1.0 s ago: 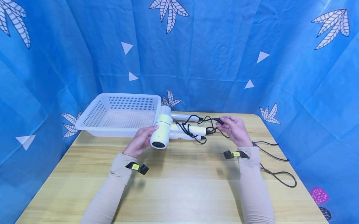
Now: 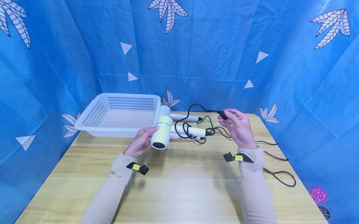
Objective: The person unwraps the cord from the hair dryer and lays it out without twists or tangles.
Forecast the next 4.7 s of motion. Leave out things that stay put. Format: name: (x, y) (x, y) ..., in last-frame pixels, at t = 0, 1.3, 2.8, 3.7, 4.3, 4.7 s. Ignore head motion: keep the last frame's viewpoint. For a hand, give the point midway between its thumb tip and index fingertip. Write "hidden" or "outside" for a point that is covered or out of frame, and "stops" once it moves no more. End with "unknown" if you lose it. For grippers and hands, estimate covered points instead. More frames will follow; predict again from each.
black hair dryer power cord: (188, 121) (185, 129) (191, 144) (197, 140) (199, 133) (201, 131)
right hand: (223, 111) (215, 122) (208, 138) (215, 132) (218, 125) (219, 122)

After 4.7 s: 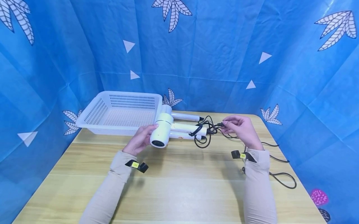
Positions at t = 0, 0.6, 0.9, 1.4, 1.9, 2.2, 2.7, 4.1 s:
white hair dryer: (163, 129) (163, 130) (163, 130) (163, 130) (159, 127) (159, 126) (157, 123) (156, 123)
black hair dryer power cord: (203, 131) (206, 125) (204, 124) (203, 122) (205, 118) (208, 119) (205, 127) (201, 131)
left hand: (157, 128) (157, 128) (157, 128) (157, 127) (152, 124) (151, 124) (149, 121) (149, 121)
right hand: (221, 122) (222, 117) (219, 117) (217, 117) (226, 114) (230, 115) (227, 121) (221, 125)

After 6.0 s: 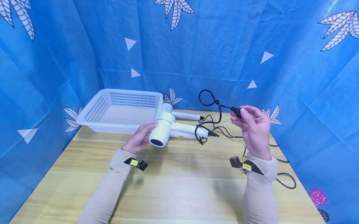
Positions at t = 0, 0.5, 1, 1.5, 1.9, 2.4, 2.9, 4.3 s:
white hair dryer: (163, 129) (161, 127) (159, 125) (155, 122) (152, 121) (151, 120) (151, 120) (157, 124)
black hair dryer power cord: (218, 109) (215, 110) (214, 114) (213, 118) (212, 124) (208, 132) (207, 135) (205, 137)
left hand: (156, 126) (155, 124) (152, 122) (148, 120) (145, 118) (143, 117) (143, 117) (150, 122)
right hand: (239, 110) (239, 112) (239, 115) (241, 116) (245, 117) (238, 119) (230, 122) (224, 123)

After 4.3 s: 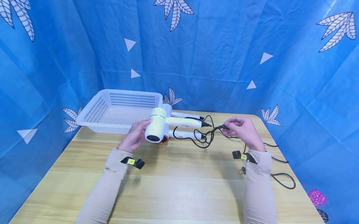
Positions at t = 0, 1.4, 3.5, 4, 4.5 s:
white hair dryer: (157, 124) (165, 137) (156, 150) stops
black hair dryer power cord: (204, 137) (221, 100) hidden (260, 167) hidden
left hand: (150, 122) (160, 134) (151, 148) stops
right hand: (223, 124) (244, 77) unknown

